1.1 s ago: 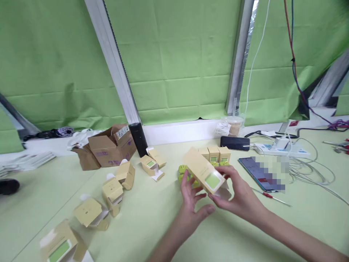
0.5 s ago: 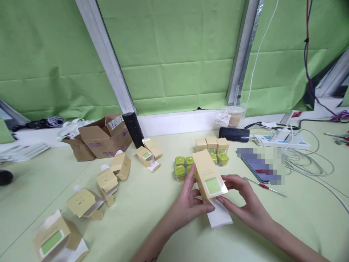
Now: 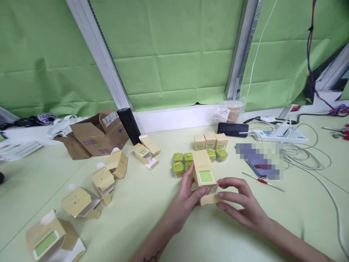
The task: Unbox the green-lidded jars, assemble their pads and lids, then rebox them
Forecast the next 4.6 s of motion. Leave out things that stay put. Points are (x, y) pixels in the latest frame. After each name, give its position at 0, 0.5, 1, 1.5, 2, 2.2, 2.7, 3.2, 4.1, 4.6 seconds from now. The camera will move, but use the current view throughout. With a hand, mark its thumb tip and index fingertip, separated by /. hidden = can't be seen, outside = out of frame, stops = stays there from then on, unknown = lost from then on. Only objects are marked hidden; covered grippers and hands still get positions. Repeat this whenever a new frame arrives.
small tan product box with green picture: (204, 172) (205, 175) (206, 184) (215, 200) (214, 200) (216, 198) (217, 203) (214, 197) stops
green-lidded jar: (221, 154) (221, 154) (221, 154) (222, 155) (207, 185) (210, 186) (215, 198) hidden hidden hidden
left hand: (205, 187)/(194, 163) (209, 194)/(195, 168) (204, 188)/(194, 169) (211, 215)/(203, 195) (212, 212)/(201, 191) (212, 212)/(200, 191) (212, 217)/(218, 190) (213, 215)/(206, 174) (214, 214)/(201, 174) (215, 213)/(208, 177)
right hand: (222, 202)/(218, 198) (223, 194)/(217, 189) (224, 213)/(215, 208) (224, 149)/(223, 153) (210, 174)/(211, 180) (217, 180)/(216, 185) (223, 206)/(217, 189) (219, 193)/(207, 185) (210, 184)/(208, 187) (209, 182)/(208, 183)

